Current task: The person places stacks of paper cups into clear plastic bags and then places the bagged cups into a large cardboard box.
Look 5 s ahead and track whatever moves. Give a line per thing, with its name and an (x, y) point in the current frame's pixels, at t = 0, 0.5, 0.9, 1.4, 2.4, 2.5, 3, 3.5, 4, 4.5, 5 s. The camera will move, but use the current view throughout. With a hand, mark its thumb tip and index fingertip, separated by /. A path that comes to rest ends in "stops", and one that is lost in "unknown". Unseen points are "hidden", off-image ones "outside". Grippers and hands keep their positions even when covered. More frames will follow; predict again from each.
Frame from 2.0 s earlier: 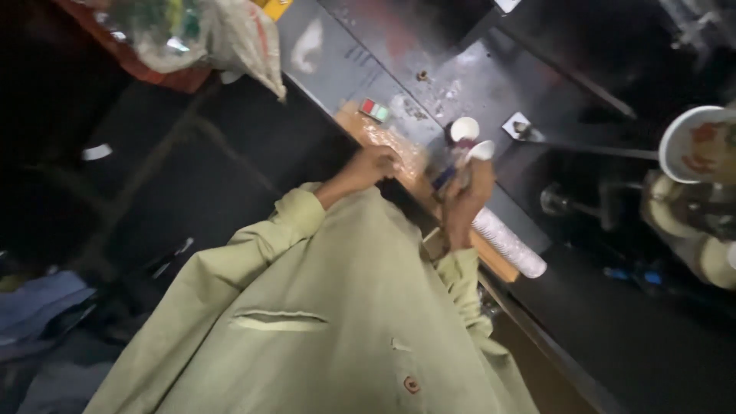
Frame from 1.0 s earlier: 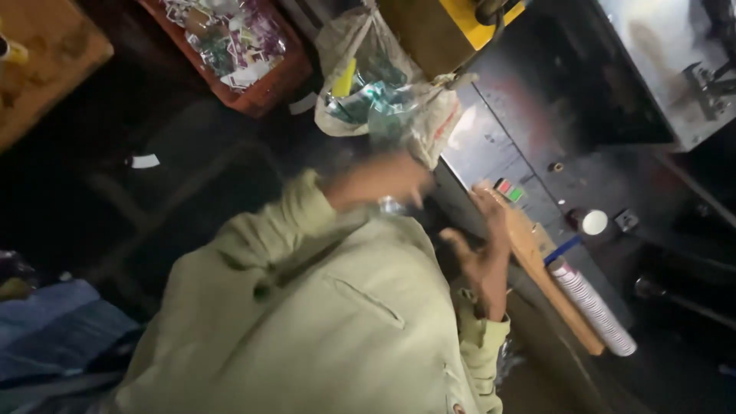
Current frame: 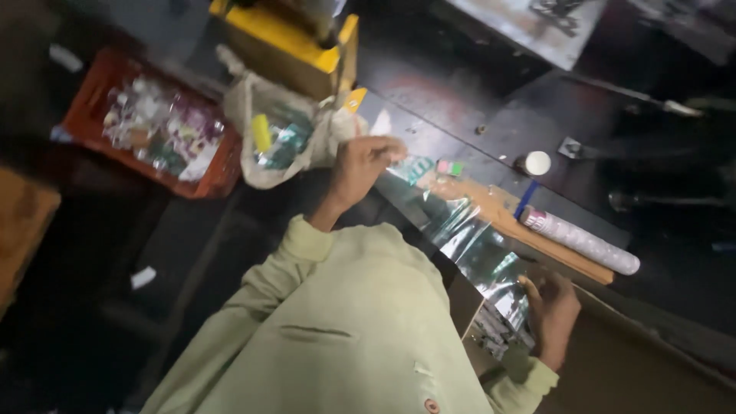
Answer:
long stack of paper cups: (578, 240) (578, 240) (578, 240) (578, 240) (583, 227) (595, 239) (605, 282) (484, 254) (444, 237) (437, 220) (429, 238)
clear plastic bag with green print: (462, 230) (444, 238) (484, 241) (490, 227) (405, 207) (413, 199) (461, 186) (429, 200) (463, 235) (436, 220) (447, 250)
left hand: (395, 155)/(397, 154) (452, 219)/(445, 223) (469, 238)/(483, 223) (476, 254)/(488, 248) (394, 211)/(400, 202) (401, 214)/(408, 196) (436, 195)/(457, 182) (420, 247)/(443, 205) (448, 266)/(482, 234) (442, 211)/(449, 199) (443, 238)/(448, 244)
right hand: (527, 279)/(532, 272) (470, 248)/(468, 245) (469, 252)/(471, 246) (488, 255)/(501, 271) (570, 208)/(565, 216) (566, 219)/(579, 248) (510, 245)/(552, 236) (433, 242)/(459, 219) (434, 256)/(433, 253) (444, 253)/(439, 231) (471, 256)/(470, 229)

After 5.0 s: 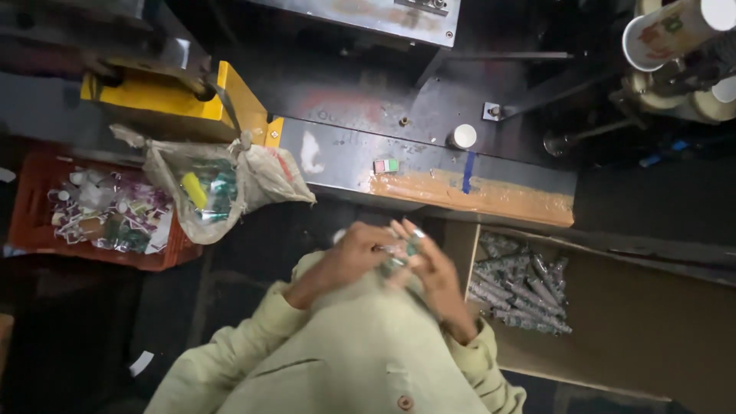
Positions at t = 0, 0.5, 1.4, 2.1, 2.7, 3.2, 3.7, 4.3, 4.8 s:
long stack of paper cups: (374, 245) (383, 238) (431, 230) (409, 251) (396, 256) (410, 251) (458, 258) (618, 314) (618, 314)
clear plastic bag with green print: (393, 251) (389, 250) (427, 237) (408, 251) (396, 257) (411, 257) (457, 258) (618, 314) (618, 314)
left hand: (387, 241)/(395, 244) (386, 270)/(398, 257) (418, 261)/(434, 244) (407, 246)/(409, 239) (396, 256)/(398, 248) (423, 257)/(429, 251) (457, 232)/(459, 227) (491, 207)/(489, 203) (410, 177)/(410, 172)
right hand: (415, 251)/(407, 226) (404, 265)/(397, 270) (425, 258)/(424, 234) (415, 251)/(436, 252) (404, 259)/(421, 256) (425, 260)/(437, 247) (442, 278)/(462, 262) (649, 193)/(661, 190) unknown

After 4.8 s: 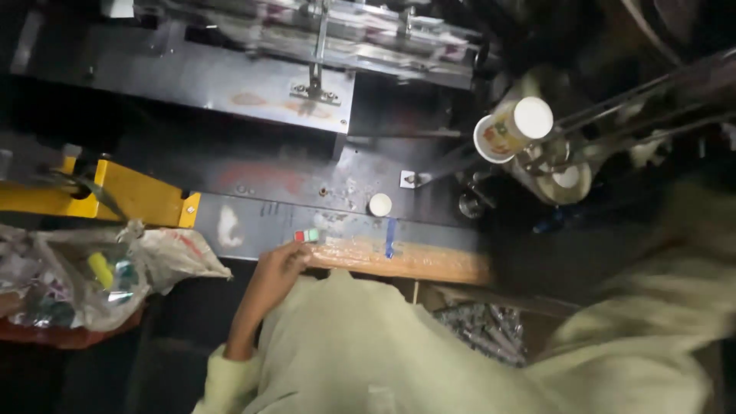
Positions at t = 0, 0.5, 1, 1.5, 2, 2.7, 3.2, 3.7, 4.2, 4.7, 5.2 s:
long stack of paper cups: hidden (560, 187) (385, 212) (452, 255) (453, 244) (447, 263) stops
clear plastic bag with green print: hidden hidden hidden hidden hidden hidden hidden hidden (122, 271) (165, 260) (162, 297)
left hand: (306, 258)/(308, 252) (290, 267)/(289, 261) (310, 274)/(308, 266) (311, 304)/(311, 296) (398, 263)/(395, 239) (327, 262)/(330, 261) (290, 304)/(290, 297) (217, 315)/(218, 307) (123, 281)/(109, 268) (154, 254)/(135, 248) (146, 311)/(137, 289)

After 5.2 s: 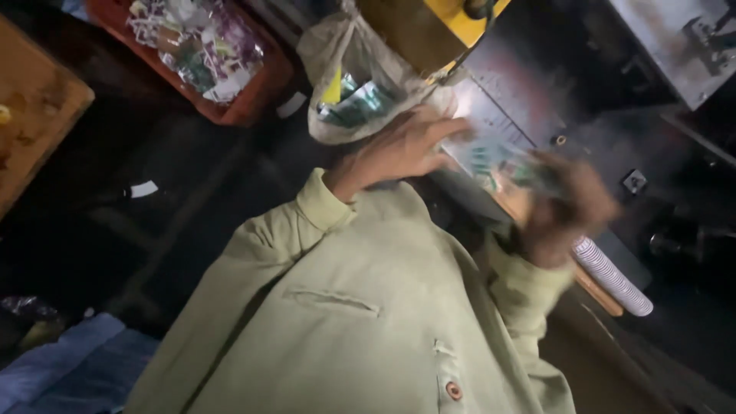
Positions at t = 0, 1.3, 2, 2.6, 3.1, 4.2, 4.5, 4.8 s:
long stack of paper cups: (609, 276) (609, 276) (609, 276) (609, 276) (600, 270) (551, 294) (482, 256) (501, 247)
clear plastic bag with green print: (497, 163) (483, 228) (557, 266) (549, 201) (502, 177) (473, 200) (503, 230) (502, 207)
left hand: (453, 160)/(459, 135) (497, 215)/(481, 215) (537, 267)/(553, 263) (485, 194)/(498, 193) (433, 188)/(451, 183) (478, 236)/(516, 221) (474, 233)/(505, 221) (477, 220)/(515, 212)
right hand: (551, 166)/(553, 155) (514, 235)/(509, 233) (544, 278)/(548, 276) (564, 237)/(585, 220) (573, 241)/(553, 235) (507, 256)/(553, 250) (493, 284)/(536, 271) (491, 287)/(514, 270)

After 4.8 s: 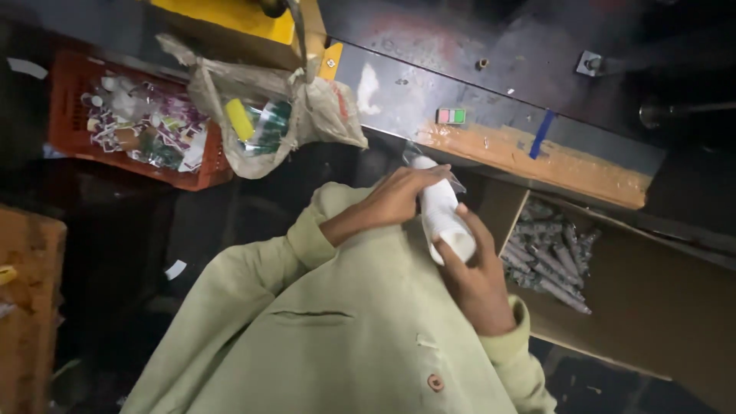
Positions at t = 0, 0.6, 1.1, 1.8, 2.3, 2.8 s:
long stack of paper cups: (440, 214) (440, 200) (427, 190) (420, 209) (415, 223) (408, 205)
clear plastic bag with green print: (432, 173) (444, 209) (432, 196) (427, 212) (422, 224) (421, 209)
left hand: (415, 194)/(447, 172) (446, 230)/(479, 188) (442, 202)/(447, 184) (409, 232)/(419, 228) (421, 228)/(422, 201) (418, 225)/(420, 198)
right hand: (439, 259)/(440, 239) (446, 215)/(441, 191) (438, 218)/(445, 192) (415, 225)/(413, 220) (433, 228)/(428, 217) (435, 213)/(434, 192)

